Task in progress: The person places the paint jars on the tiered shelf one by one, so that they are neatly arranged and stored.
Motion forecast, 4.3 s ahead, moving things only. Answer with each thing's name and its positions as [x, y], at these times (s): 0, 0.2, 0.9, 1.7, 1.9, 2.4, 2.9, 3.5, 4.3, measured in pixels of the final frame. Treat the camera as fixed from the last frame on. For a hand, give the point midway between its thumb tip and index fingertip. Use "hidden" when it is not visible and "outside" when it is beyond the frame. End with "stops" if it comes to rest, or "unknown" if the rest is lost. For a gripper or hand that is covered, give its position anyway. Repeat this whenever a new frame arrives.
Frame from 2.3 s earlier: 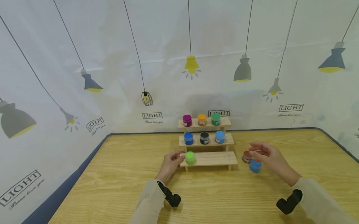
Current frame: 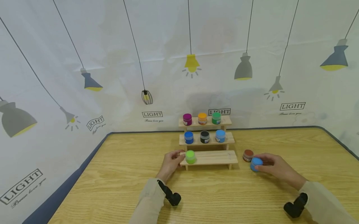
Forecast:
blue paint jar: [256, 165] [254, 163] [234, 159] [211, 158] [210, 157] stops
right hand: [251, 158] [249, 156] [230, 154] [208, 154] [207, 153] [206, 153] [205, 154] [207, 153] [229, 150]

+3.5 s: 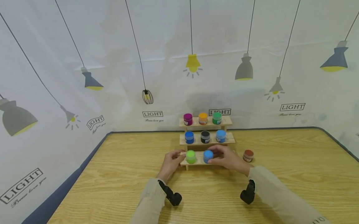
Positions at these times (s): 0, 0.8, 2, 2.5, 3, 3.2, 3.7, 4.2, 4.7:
right hand: [208, 153] [229, 151] [248, 144] [245, 148] [243, 151] [243, 151] [243, 151] [243, 149] [238, 149]

